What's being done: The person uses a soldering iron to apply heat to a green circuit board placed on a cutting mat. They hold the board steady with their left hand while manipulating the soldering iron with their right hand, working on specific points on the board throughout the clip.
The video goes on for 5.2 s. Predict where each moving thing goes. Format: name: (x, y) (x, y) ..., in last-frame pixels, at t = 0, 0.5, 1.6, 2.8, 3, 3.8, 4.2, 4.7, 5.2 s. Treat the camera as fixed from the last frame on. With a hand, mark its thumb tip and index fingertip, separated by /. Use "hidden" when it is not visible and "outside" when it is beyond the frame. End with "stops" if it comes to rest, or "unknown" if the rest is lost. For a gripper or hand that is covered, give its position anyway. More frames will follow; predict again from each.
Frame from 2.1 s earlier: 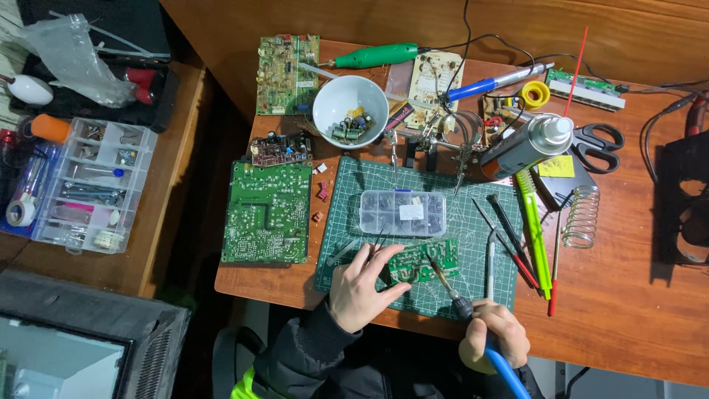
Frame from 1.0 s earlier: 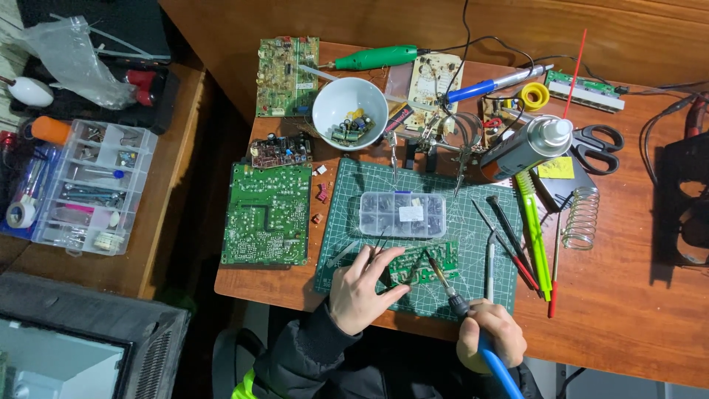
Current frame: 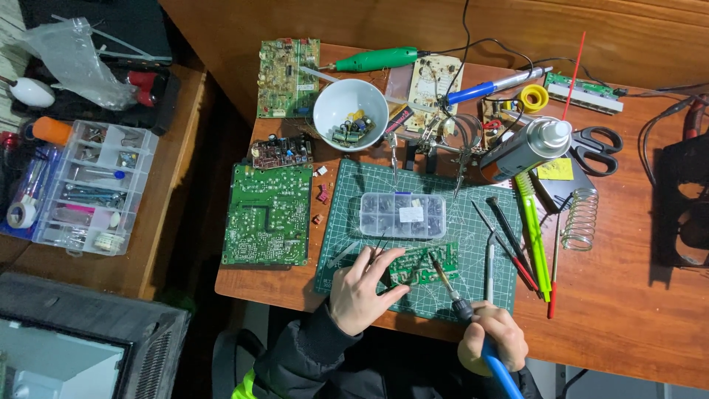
right hand: (474, 323)/(474, 321) (472, 320)/(473, 319) (480, 323)/(476, 324) (484, 329)/(483, 325) (485, 329)/(484, 325) (486, 328)/(483, 321) (484, 328)/(482, 321) (486, 331)/(483, 320) (488, 334)/(487, 321)

